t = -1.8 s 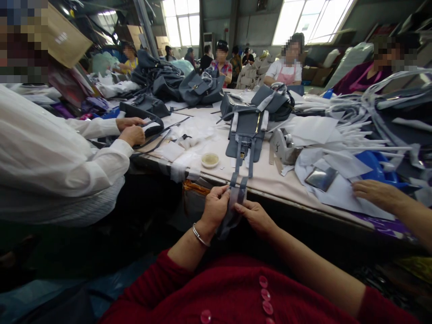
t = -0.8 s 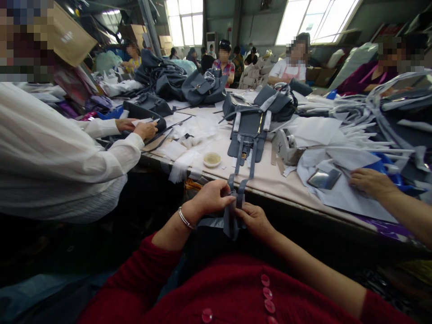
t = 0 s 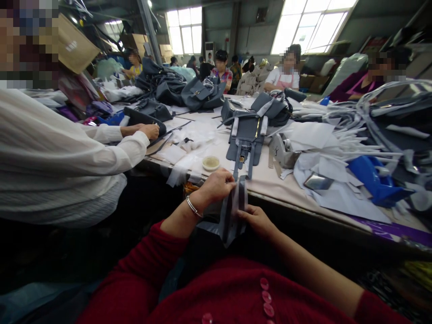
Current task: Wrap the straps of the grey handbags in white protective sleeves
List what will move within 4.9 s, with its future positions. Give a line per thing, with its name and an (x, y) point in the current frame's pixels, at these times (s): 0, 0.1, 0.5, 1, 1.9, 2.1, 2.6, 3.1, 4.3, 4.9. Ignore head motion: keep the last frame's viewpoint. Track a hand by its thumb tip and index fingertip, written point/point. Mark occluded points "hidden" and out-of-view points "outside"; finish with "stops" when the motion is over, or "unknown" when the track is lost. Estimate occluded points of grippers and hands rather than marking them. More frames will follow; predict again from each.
grey handbag with sleeved straps: (246, 138) (246, 138) (248, 137) (246, 137) (247, 135) (247, 134) (248, 134) (247, 133) (246, 135) (246, 129)
translucent white strap sleeve: (227, 212) (228, 207) (228, 204) (228, 211) (230, 207) (231, 204) (233, 203) (235, 207) (232, 192) (235, 182)
translucent white strap sleeve: (241, 207) (242, 204) (241, 205) (239, 211) (248, 209) (252, 208) (248, 203) (245, 207) (242, 195) (245, 181)
left hand: (235, 185)/(234, 187) (236, 179)/(235, 181) (238, 181)/(237, 183) (241, 194)/(239, 195) (232, 198)/(231, 200) (234, 191)/(233, 193) (236, 187)/(236, 188) (244, 186)/(245, 186) (236, 175)/(240, 173) (238, 171)/(240, 171)
right hand: (238, 213)/(233, 213) (240, 211)/(235, 212) (248, 185)/(249, 174) (246, 194)/(246, 198) (255, 200)/(250, 200) (263, 195)/(256, 197) (260, 193)/(254, 195) (253, 193)/(250, 195) (251, 176)/(249, 176) (251, 170)/(249, 172)

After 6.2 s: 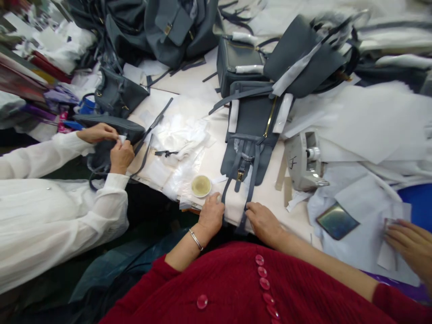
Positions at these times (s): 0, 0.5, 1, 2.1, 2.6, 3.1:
translucent white strap sleeve: (222, 216) (230, 201) (235, 169) (234, 159) (233, 160) (235, 156)
translucent white strap sleeve: (243, 223) (252, 201) (254, 170) (253, 163) (254, 161) (253, 158)
left hand: (222, 210)/(223, 210) (230, 193)/(230, 195) (238, 155)/(236, 156) (235, 160)/(235, 164) (238, 144)/(235, 145) (245, 133)/(243, 133)
right hand: (252, 217)/(247, 218) (261, 192)/(254, 191) (262, 150)/(259, 152) (261, 150)/(258, 151) (261, 144)/(259, 147) (258, 134)/(256, 136)

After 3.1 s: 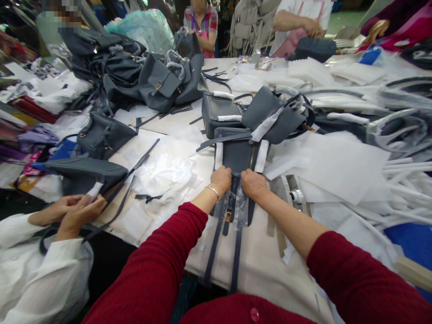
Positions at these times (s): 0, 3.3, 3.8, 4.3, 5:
grey handbag with sleeved straps: (236, 167) hidden outside outside outside
grey handbag with white-wrapped trim: (271, 113) (271, 113) (271, 113) (271, 113) (263, 118)

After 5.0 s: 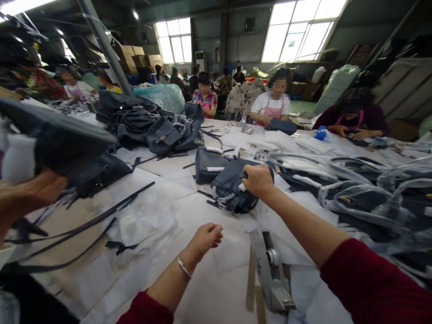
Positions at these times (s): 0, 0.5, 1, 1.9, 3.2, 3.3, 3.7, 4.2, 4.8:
grey handbag with white-wrapped trim: (242, 178) (228, 181) stops
grey handbag with gold zipper: (238, 202) (252, 197) (253, 210) (226, 244) outside outside outside outside outside
left hand: (222, 227)/(223, 232) (215, 234)/(213, 237) (216, 292)/(222, 300) outside unknown
right hand: (245, 178)/(245, 175) (218, 315)/(204, 277) (232, 252)/(224, 262) (204, 282)/(207, 286) outside outside outside unknown

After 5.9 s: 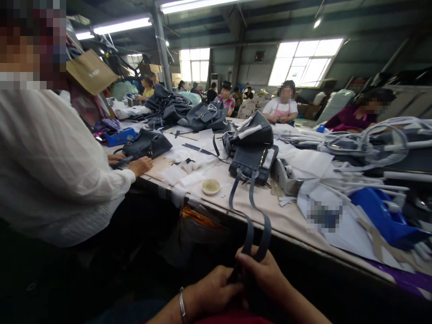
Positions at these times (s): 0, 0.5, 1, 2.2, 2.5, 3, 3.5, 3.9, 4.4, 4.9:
grey handbag with gold zipper: (252, 163) (251, 165) (250, 163) (252, 159) (252, 160) (250, 162) (252, 165) (256, 166) (262, 166) (258, 168)
translucent white strap sleeve: hidden hidden (184, 187) (188, 186) (190, 182) (187, 195) (191, 216) (219, 238) (246, 248) (241, 260)
left hand: (246, 287)/(249, 301) (243, 279)/(243, 292) (241, 267)/(242, 283) (218, 190)/(213, 185) (198, 187)/(195, 189) (192, 201)/(189, 207) (191, 236)/(190, 244) (218, 237)/(219, 232) (235, 267)/(241, 264) (239, 248)/(239, 255)
right hand: (242, 253)/(240, 258) (242, 245)/(239, 252) (240, 240)/(237, 246) (246, 233)/(243, 238) (252, 234)/(251, 240) (246, 239)/(247, 248) (247, 243)/(244, 251) (254, 251)/(249, 260) (256, 251)/(245, 250) (246, 265)/(238, 268)

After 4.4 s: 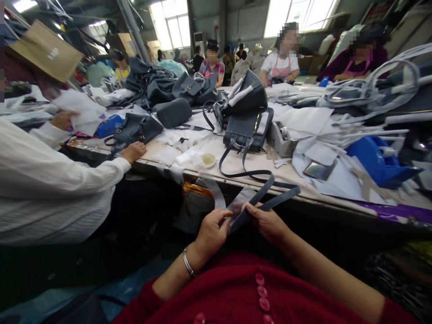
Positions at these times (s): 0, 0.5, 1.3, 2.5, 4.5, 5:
translucent white strap sleeve: (236, 203) (232, 213) (232, 214) (237, 207) (243, 188) hidden
long translucent white sleeve: hidden hidden hidden (184, 160) (205, 185) (197, 191)
left hand: (230, 221)/(236, 218) (232, 206)/(234, 211) (232, 215)/(234, 220) (240, 206)/(243, 209) (177, 151)/(176, 154) (179, 207)/(183, 205)
right hand: (247, 205)/(238, 207) (238, 217)/(233, 221) (247, 192)/(248, 202) (242, 216)/(231, 227) (239, 199)/(239, 204) unknown

